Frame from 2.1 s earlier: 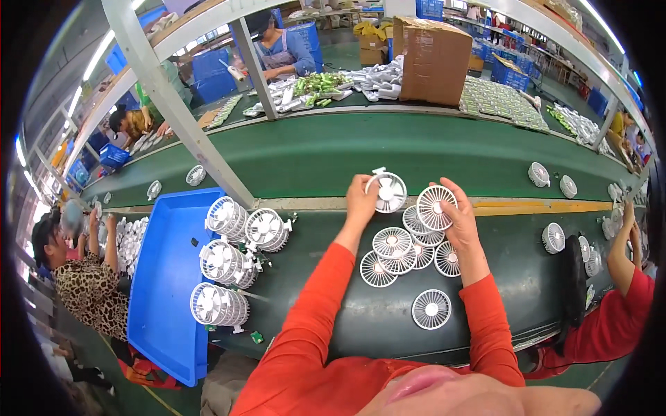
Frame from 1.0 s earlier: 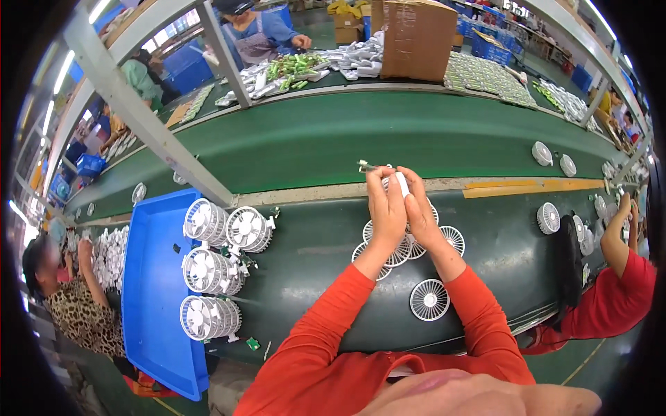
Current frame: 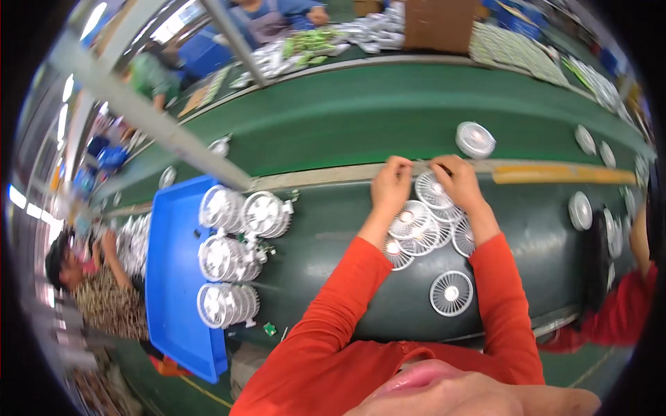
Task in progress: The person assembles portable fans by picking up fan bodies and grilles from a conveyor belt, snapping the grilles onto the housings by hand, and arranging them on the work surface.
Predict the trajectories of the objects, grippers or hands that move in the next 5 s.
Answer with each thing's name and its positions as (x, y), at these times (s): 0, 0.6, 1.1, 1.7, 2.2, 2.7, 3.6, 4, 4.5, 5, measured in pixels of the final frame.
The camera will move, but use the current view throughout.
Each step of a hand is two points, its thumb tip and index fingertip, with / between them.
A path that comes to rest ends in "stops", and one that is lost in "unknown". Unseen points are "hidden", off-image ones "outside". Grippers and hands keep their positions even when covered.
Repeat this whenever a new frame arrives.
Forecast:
white fan body: (219, 149) (219, 149) (219, 149) (219, 149) (219, 149) (219, 149) (296, 127) (384, 140) (429, 174) (457, 163)
round white fan grille: (434, 189) (434, 189) (434, 189) (434, 189) (434, 189) (434, 189) (441, 193) (441, 166) (429, 170) (449, 167)
left hand: (406, 167)/(405, 165) (400, 167)/(401, 164) (405, 174)/(400, 163) (411, 174)/(406, 164) (413, 173)/(407, 166) (410, 169)/(406, 163) (288, 129)/(273, 122) (362, 125)/(355, 125) (395, 141)/(419, 142) (424, 163)/(412, 146)
right hand: (435, 167)/(434, 165) (446, 165)/(449, 157) (445, 165)/(448, 158) (450, 165)/(453, 157) (454, 164)/(457, 156) (445, 170)/(449, 155) (431, 210)/(426, 180) (429, 181)/(433, 145) (410, 188)/(415, 147) (436, 153)/(411, 138)

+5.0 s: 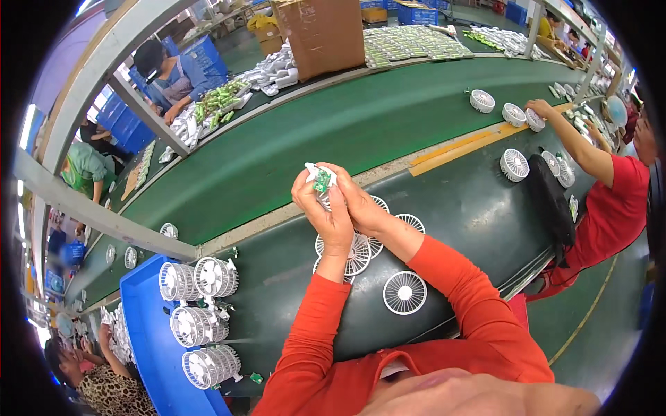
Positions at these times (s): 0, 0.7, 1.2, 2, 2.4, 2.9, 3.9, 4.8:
white fan body: (324, 187) (461, 109) stops
white fan body: (169, 232) (169, 232) (169, 232) (204, 185) (223, 184) (288, 181) (316, 200) (345, 189)
round white fan grille: (330, 189) (461, 107) stops
round white fan grille: (335, 241) (335, 241) (335, 241) (324, 243) (318, 245) (317, 203) (321, 198) (342, 190)
left hand: (330, 188)/(315, 176) (312, 177)/(292, 162) (217, 197)/(201, 192) (219, 202)/(206, 188) (230, 177)/(220, 184) (281, 176)/(276, 176) (291, 188)/(296, 180) (303, 197)/(291, 180)
right hand: (338, 174)/(316, 167) (355, 203)/(348, 180) (343, 256)/(325, 228) (340, 256)/(324, 230) (336, 255)/(324, 231) (332, 218)/(320, 183) (321, 211)/(317, 177) (328, 205)/(313, 175)

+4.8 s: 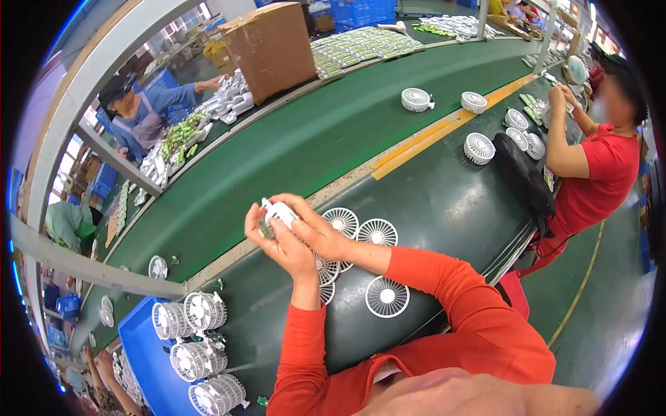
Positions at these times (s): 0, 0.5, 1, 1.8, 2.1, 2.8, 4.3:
white fan body: (279, 216) (308, 164) (348, 126) stops
white fan body: (158, 267) (158, 267) (158, 267) (208, 243) (246, 212) (281, 212) (345, 137)
round white fan grille: (285, 214) (310, 159) (349, 124) stops
round white fan grille: (339, 225) (339, 225) (339, 225) (329, 214) (309, 205) (293, 209) (342, 136)
left hand: (269, 220)/(256, 205) (285, 210)/(267, 202) (215, 211)/(196, 202) (200, 232)/(198, 229) (238, 201)/(232, 200) (265, 200)/(281, 187) (274, 205)/(274, 200)
right hand: (292, 224)/(276, 196) (336, 165)/(343, 138) (337, 227)/(325, 204) (336, 231)/(319, 200) (315, 222)/(300, 185) (293, 232)/(280, 193) (324, 275)/(299, 244)

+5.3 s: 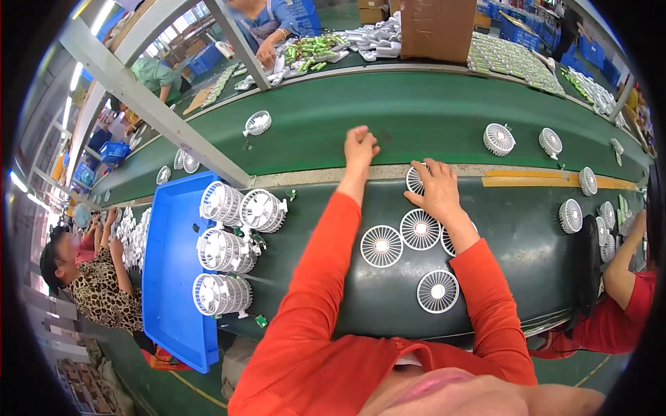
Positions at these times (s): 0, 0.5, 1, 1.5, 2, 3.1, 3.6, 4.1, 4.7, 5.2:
white fan body: (258, 123) (264, 121) (313, 127) (394, 145) (402, 169) (443, 138) (462, 115) stops
round white fan grille: (423, 181) (418, 179) (420, 179) (422, 168) (407, 170) (440, 136) (458, 113) stops
round white fan grille: (457, 238) (457, 238) (457, 238) (457, 238) (457, 238) (457, 238) (454, 230) (425, 181) stops
left hand: (366, 134)/(362, 128) (279, 129)/(261, 121) (299, 127)/(291, 126) (376, 139)/(368, 137) (391, 148)/(414, 150) (416, 168)/(405, 150) (419, 171)/(415, 157) (418, 169)/(413, 155) (420, 172)/(416, 159) (415, 171)/(412, 161)
right hand: (409, 195)/(415, 163) (407, 196)/(413, 164) (407, 195)/(415, 163) (406, 182)/(418, 145) (400, 190)/(404, 152) (456, 163)/(470, 140) (446, 244)/(449, 213) (420, 192)/(423, 167) (421, 195)/(423, 168) (416, 196)/(419, 171)

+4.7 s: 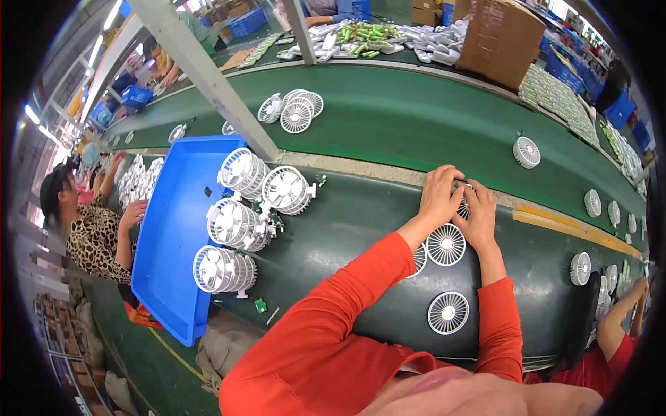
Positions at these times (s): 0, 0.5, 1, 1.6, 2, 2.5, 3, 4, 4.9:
white fan body: (271, 109) (271, 109) (271, 109) (326, 107) (398, 119) (461, 208) (462, 203) (576, 190) (576, 190)
round white fan grille: (464, 203) (462, 202) (462, 203) (470, 201) (471, 204) (464, 208) (466, 205) (577, 189) (577, 189)
bunch of white fan grilles: (302, 107) (302, 107) (302, 107) (302, 107) (302, 107) (302, 107) (302, 107) (406, 112) (416, 110)
round white fan grille: (296, 118) (296, 118) (296, 118) (296, 118) (296, 118) (296, 118) (296, 118) (431, 129) (412, 107)
left hand: (458, 188)/(457, 174) (453, 186)/(452, 175) (373, 99)/(365, 85) (310, 116)/(303, 115) (371, 109)/(366, 107) (434, 170)/(453, 177) (449, 197)/(448, 178) (422, 170)/(420, 156) (426, 170)/(418, 149)
right hand: (452, 211)/(461, 185) (446, 211)/(456, 187) (446, 213)/(454, 185) (447, 212)/(457, 186) (450, 205)/(463, 179) (436, 217)/(448, 184) (465, 203)/(456, 181) (437, 129)/(449, 110) (406, 102)/(402, 95)

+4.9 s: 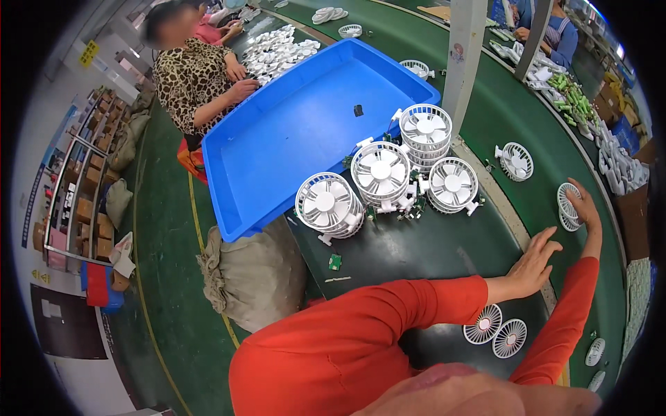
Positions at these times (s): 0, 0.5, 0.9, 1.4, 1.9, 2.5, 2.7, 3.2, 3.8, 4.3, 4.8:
white fan body: (516, 161) (516, 161) (516, 161) (516, 161) (516, 161) (516, 161) (568, 239) (558, 247) (566, 269) (572, 280) (580, 288)
bunch of white fan grilles: (569, 206) (561, 239) (559, 258) (514, 318) (509, 314) stops
round white fan grille: (570, 202) (565, 238) (562, 260) (520, 323) (507, 328) (518, 332) (549, 318) (564, 244) (572, 267) (570, 274) (575, 283)
left hand: (544, 267)/(555, 248) (543, 273)/(560, 241) (541, 273)/(563, 240) (555, 253)/(560, 234) (554, 254)/(558, 240) (550, 245)/(554, 234) (546, 240)/(550, 230) (551, 245)/(555, 235) (558, 263)/(566, 234) (558, 250)/(566, 239) (559, 248)/(566, 240)
right hand: (568, 192)/(568, 181) (565, 228)/(561, 221) (568, 248)/(562, 233) (532, 309)/(542, 289) (486, 334)/(514, 303) (480, 335)/(504, 304) (513, 320)/(540, 288) (553, 242)/(569, 224) (568, 265)/(575, 251) (561, 277)/(574, 250) (554, 275)/(571, 251)

